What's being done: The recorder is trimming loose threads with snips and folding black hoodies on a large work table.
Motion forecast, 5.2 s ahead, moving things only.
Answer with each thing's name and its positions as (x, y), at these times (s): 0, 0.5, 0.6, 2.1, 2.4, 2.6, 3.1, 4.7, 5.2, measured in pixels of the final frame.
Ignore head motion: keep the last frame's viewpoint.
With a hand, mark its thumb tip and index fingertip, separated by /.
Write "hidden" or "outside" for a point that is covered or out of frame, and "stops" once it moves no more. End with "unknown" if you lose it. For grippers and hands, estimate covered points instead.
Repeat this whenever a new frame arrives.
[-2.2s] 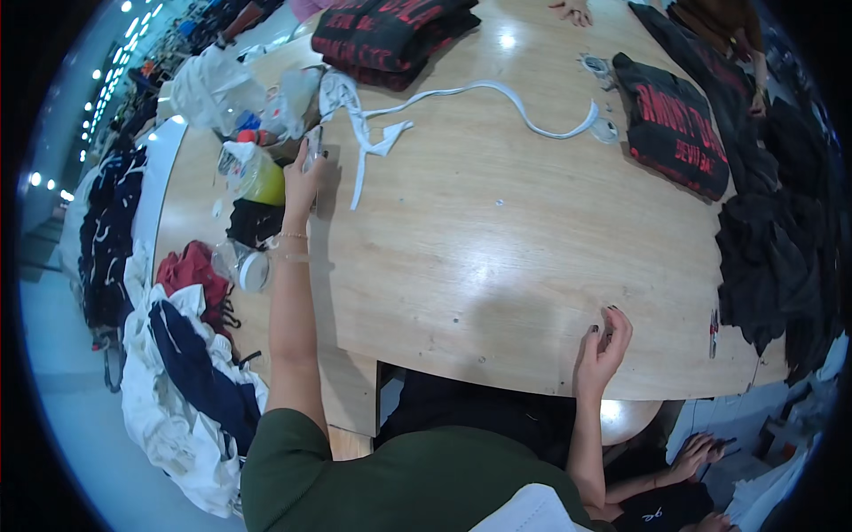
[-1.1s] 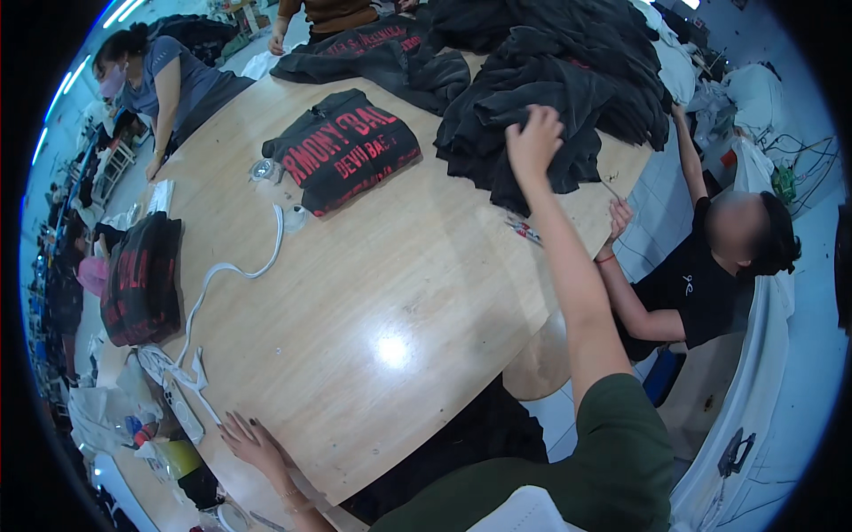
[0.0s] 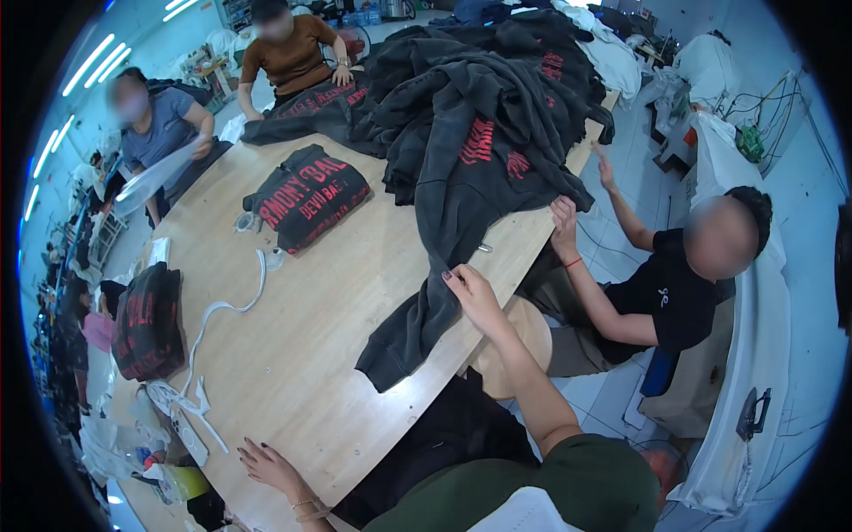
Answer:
black zip hoodie with red lettering: (466, 199) (480, 185) (480, 185) (275, 392) (341, 382) (343, 385) (323, 385) (242, 395) (313, 362)
left hand: (263, 450)/(244, 441) (290, 336)/(277, 312) (347, 295)/(344, 266) unknown
right hand: (448, 276)/(453, 284) (480, 281)/(482, 280) (478, 282)/(480, 280) (483, 275)/(486, 273) (478, 269)/(482, 271) (451, 277)/(453, 286) (554, 56)/(547, 55) outside (453, 325)/(443, 310)

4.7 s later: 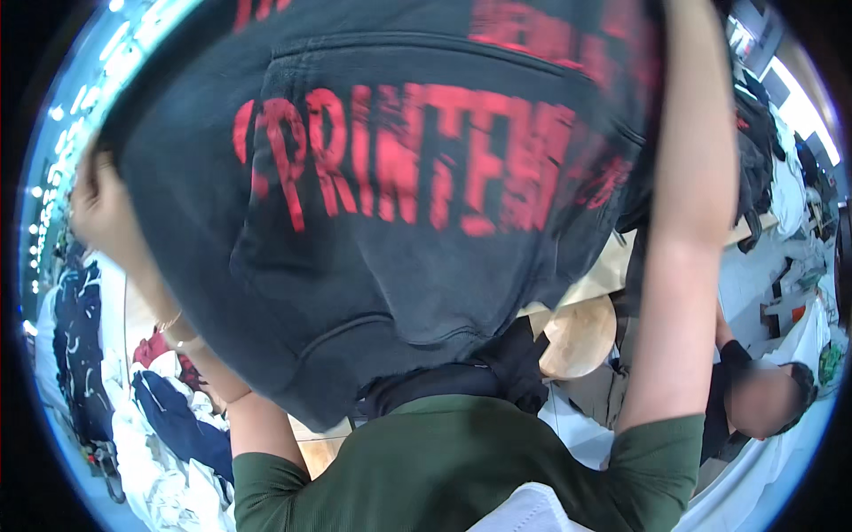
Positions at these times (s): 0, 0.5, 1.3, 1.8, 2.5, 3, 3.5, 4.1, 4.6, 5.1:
black zip hoodie with red lettering: (399, 173) (434, 218) (435, 196) (329, 91) (428, 218) (442, 235) (443, 233) (436, 214) stops
left hand: (99, 153)/(97, 132) (349, 311)/(338, 276) (194, 242)/(186, 215) (123, 151)/(130, 131) (329, 318)/(339, 294) (331, 340)/(347, 325) (328, 346)/(347, 325) (453, 261)/(454, 231) (468, 263)/(463, 231) (463, 261)/(461, 236)

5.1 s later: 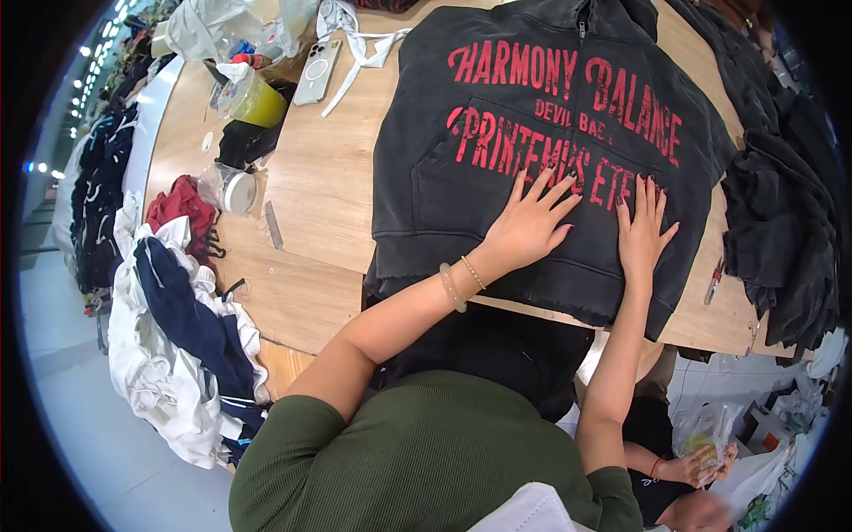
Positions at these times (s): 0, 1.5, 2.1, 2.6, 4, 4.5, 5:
black zip hoodie with red lettering: (546, 146) (546, 146) (546, 146) (546, 146) (566, 127) (560, 117) (544, 179)
red-handled thread snips: (714, 282) (736, 289) (461, 165) (432, 164) (721, 232) (730, 248) (705, 304)
left hand: (564, 230)/(575, 201) (383, 166)/(385, 154) (410, 161)/(411, 160) (408, 160)/(409, 158) (367, 106)/(379, 116) (358, 104)/(377, 109) (346, 231)/(350, 221)

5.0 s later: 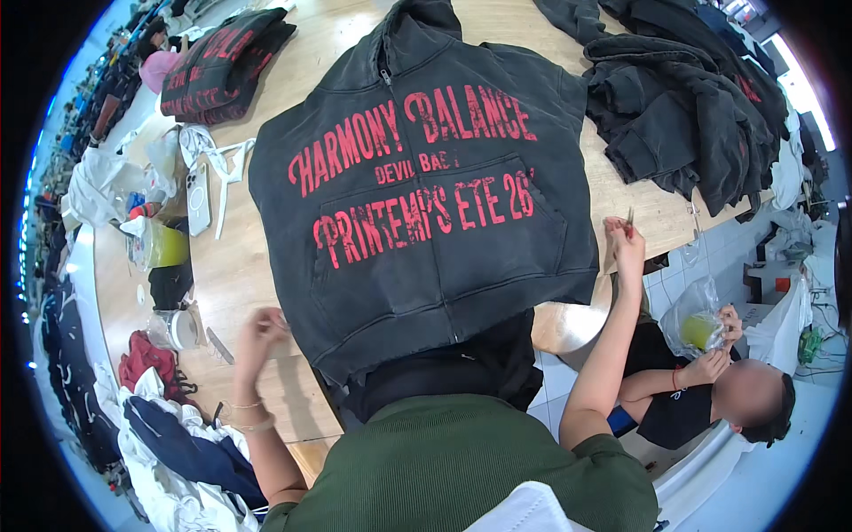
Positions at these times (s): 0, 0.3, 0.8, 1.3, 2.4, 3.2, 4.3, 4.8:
black zip hoodie with red lettering: (423, 199) (422, 195) (412, 193) (412, 201) (414, 200) (399, 207) (404, 208) (405, 196)
red-handled thread snips: (628, 223) (611, 204) (572, 183) (644, 192) (632, 218) stops
left hand: (281, 324)/(282, 314) (273, 314)/(270, 315) (268, 248)/(277, 247) (257, 297)/(253, 286) (276, 261)/(260, 252) (370, 262)/(347, 231) (420, 260)/(400, 240) (409, 253)/(398, 218)
right hand: (613, 221)/(605, 219) (597, 212)/(596, 215) (568, 192)/(570, 191) (636, 197)/(646, 193) (587, 45)/(597, 36) (473, 279)/(483, 265) (422, 219)/(404, 226) (423, 218)/(409, 217)

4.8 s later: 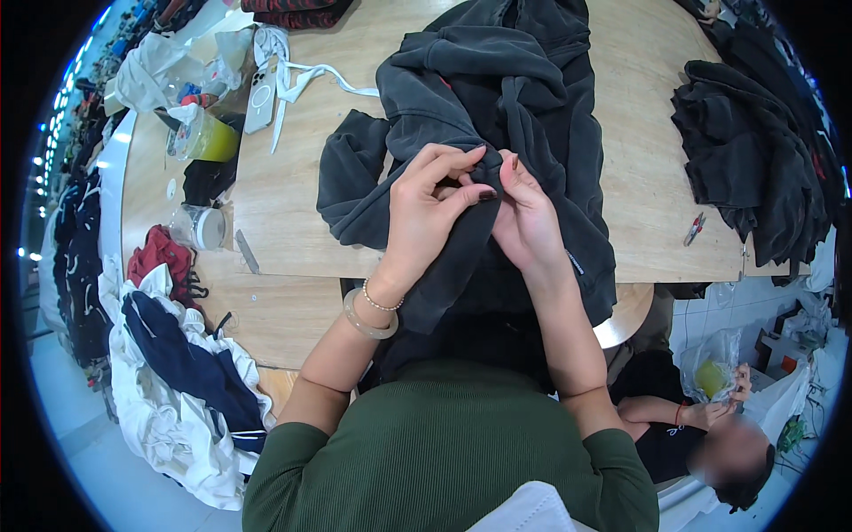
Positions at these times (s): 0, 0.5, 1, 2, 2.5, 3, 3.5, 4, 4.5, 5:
black zip hoodie with red lettering: (486, 140) (485, 142) (494, 164) (504, 168) (495, 168) (494, 167) (497, 165) (491, 159) (502, 159) (482, 204)
red-handled thread snips: (694, 229) (694, 229) (694, 229) (696, 225) (602, 251) (487, 220) (487, 213) (570, 209) (607, 191) (628, 181)
left hand: (485, 191)/(484, 152) (464, 179)/(464, 172) (454, 171)/(463, 172) (480, 193)/(473, 186) (462, 194)/(462, 191) (461, 200)/(463, 199) (466, 202)/(465, 200) (395, 176)/(401, 174) (292, 216)/(290, 194) (501, 209)/(505, 160)
right hand: (508, 160)/(494, 155) (488, 167)/(481, 171) (604, 163)/(596, 162) (688, 222)/(690, 230) (622, 232)/(593, 232) (493, 220)/(476, 246) (492, 214)/(477, 236) (571, 193)/(563, 191) (716, 162)/(711, 158) (640, 190)/(637, 172)

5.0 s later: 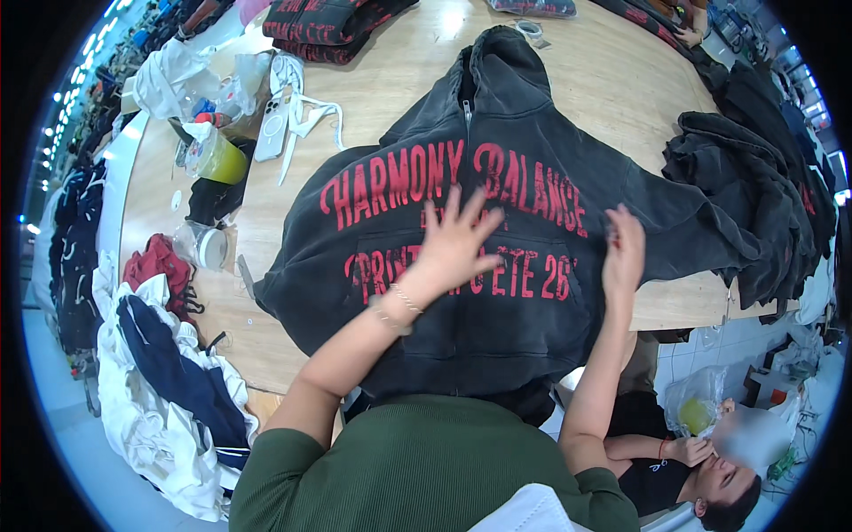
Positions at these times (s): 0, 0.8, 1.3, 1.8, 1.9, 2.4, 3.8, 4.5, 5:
black zip hoodie with red lettering: (473, 253) (473, 239) (470, 238) (479, 247) (481, 237) (475, 222) (438, 246) (425, 255) (466, 252)
red-handled thread snips: (612, 233) (485, 130) (550, 166) (552, 199) (559, 190) (552, 158) (678, 271) (676, 263) (674, 272)
left hand: (490, 258)/(497, 212) (502, 325)/(519, 271) (480, 138)/(492, 122) (504, 112)/(515, 94) (509, 65)/(529, 52) (450, 118)/(467, 83) (192, 225)/(192, 210) (485, 253)/(482, 244) (512, 137)/(512, 126)
right hand: (624, 240)/(623, 223) (489, 131)/(488, 124) (554, 167)/(558, 170) (544, 201)/(552, 201) (548, 189)/(557, 191) (548, 160)/(549, 160) (670, 278)/(685, 270) (660, 266)/(653, 265) (634, 312)/(644, 290)

